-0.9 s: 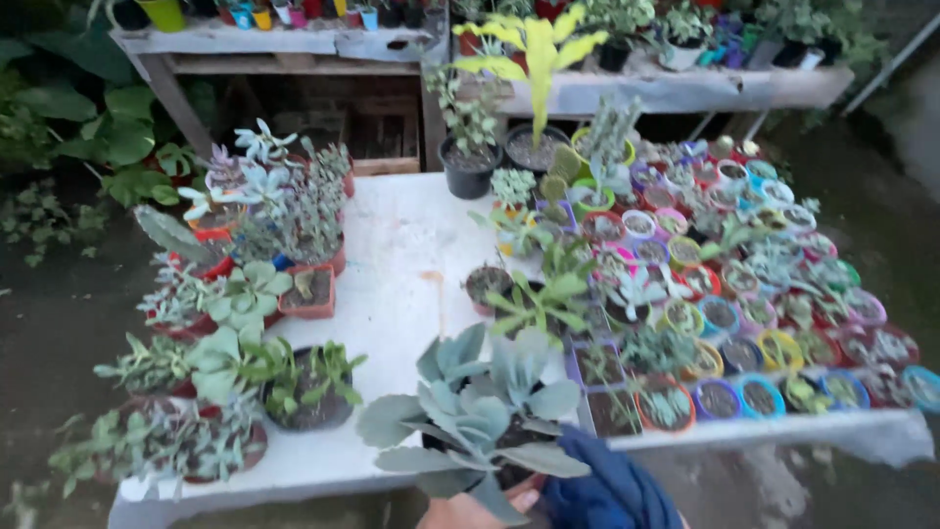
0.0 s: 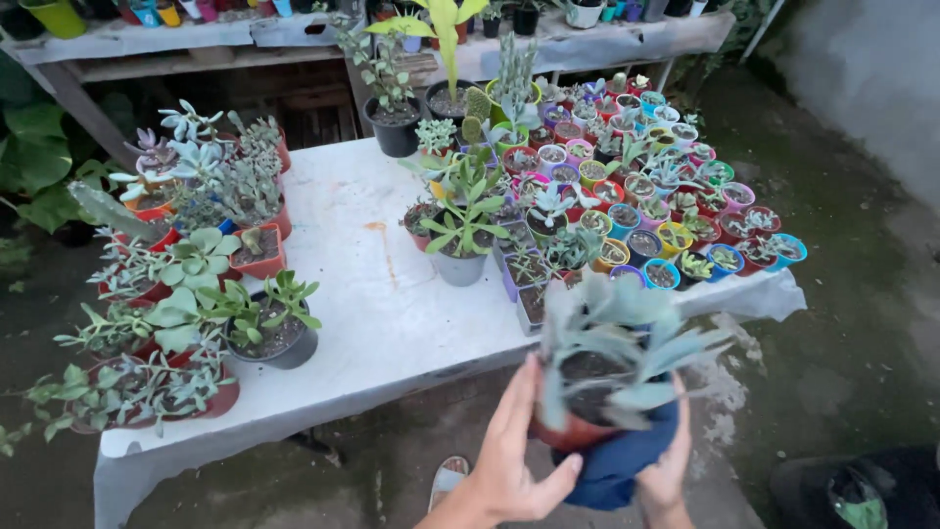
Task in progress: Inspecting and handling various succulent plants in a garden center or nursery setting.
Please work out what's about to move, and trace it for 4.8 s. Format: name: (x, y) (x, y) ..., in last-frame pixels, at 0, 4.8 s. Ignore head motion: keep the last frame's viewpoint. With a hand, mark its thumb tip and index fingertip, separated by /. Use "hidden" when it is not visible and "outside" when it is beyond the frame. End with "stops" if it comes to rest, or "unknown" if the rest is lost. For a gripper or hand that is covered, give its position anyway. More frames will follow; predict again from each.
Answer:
blue-gray broad-leaf succulent in orange pot: (599, 385) (333, 107)
long-leaf green succulent in light gray pot: (461, 238) (483, 257)
left hand: (576, 459)/(524, 364) (508, 280)/(443, 269)

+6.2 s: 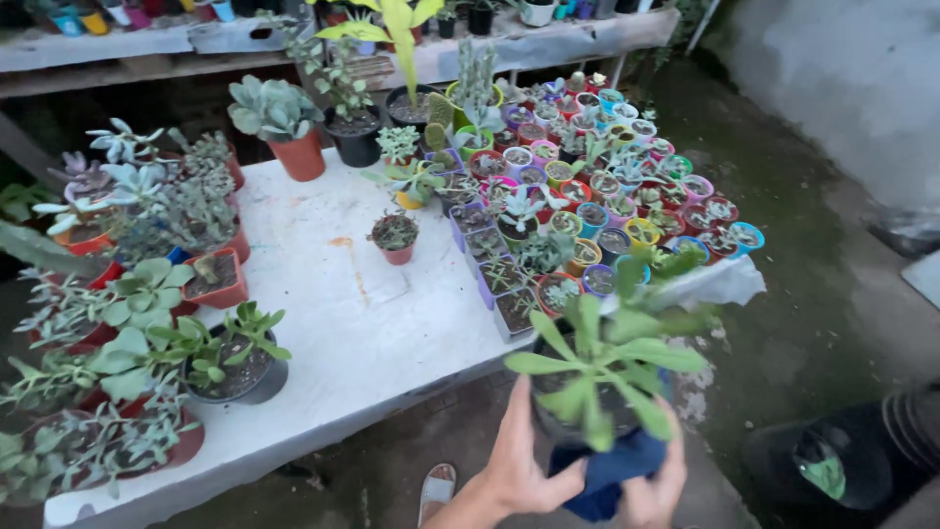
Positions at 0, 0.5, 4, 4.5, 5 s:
long-leaf green succulent in light gray pot: (592, 385) (648, 417) (282, 184) stops
small dark succulent in round terracotta-colored pot: (394, 238) (394, 238) (394, 238) (384, 246) (462, 350)
dark blue cloth: (617, 467) (658, 499) hidden hidden hidden
left hand: (587, 462)/(536, 361) (636, 499)/(618, 385) (420, 342)/(388, 330) (418, 261)/(378, 247) (490, 402)/(478, 335)
right hand: (613, 451)/(648, 396) (729, 435)/(696, 388) unknown

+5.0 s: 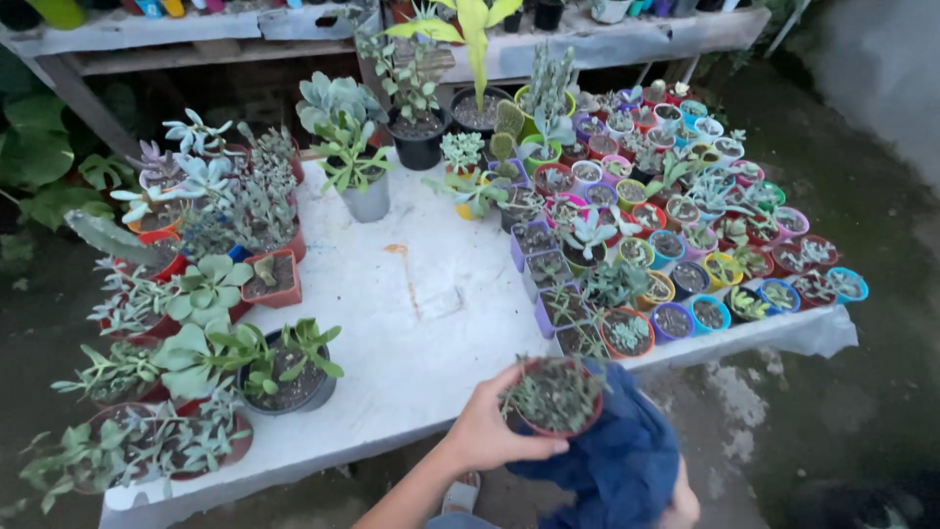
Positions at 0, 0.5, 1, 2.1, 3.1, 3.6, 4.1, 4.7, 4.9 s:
small dark succulent in round terracotta-colored pot: (555, 400) (545, 412) (552, 421) (457, 254) (477, 241) (482, 234) (480, 229) (478, 215) (477, 213)
dark blue cloth: hidden (565, 480) (571, 490) (534, 407) (462, 379) stops
left hand: (559, 441)/(549, 365) (547, 451)/(515, 369) (570, 461)/(527, 384) (475, 290)/(449, 245) (470, 287)/(471, 234) (471, 216)/(483, 194) (469, 185)/(477, 163) (461, 174)/(472, 166) (459, 172)/(471, 167)

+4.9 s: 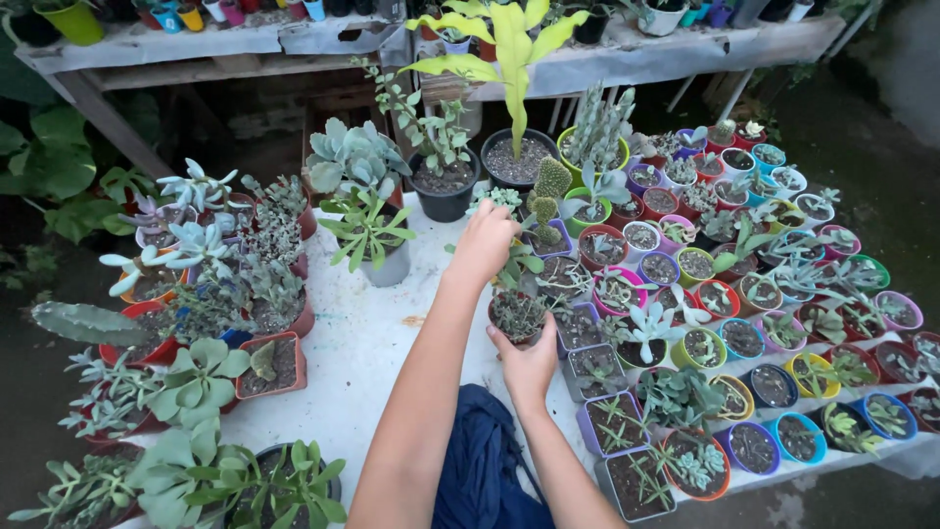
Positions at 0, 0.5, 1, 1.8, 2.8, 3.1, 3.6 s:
small dark succulent in round terracotta-colored pot: (519, 317) (515, 315) (512, 306) (516, 342) stops
dark blue cloth: (483, 467) (483, 467) (483, 467) (483, 467) (514, 455) stops
branching green succulent in dark gray pot: (284, 492) (284, 492) (284, 492) (284, 492) (319, 461) (330, 499) (393, 527)
left hand: (502, 240)/(517, 235) (501, 242)/(516, 236) (498, 246)/(515, 239) (478, 386)/(484, 364) (377, 459)/(287, 474) (393, 493)/(300, 493) outside/(403, 489)
right hand: (490, 329)/(542, 308) (489, 331)/(537, 304) (492, 328)/(535, 305) (508, 425)/(526, 387) (469, 458)/(499, 403) (461, 465)/(500, 404) (502, 462)/(518, 402)

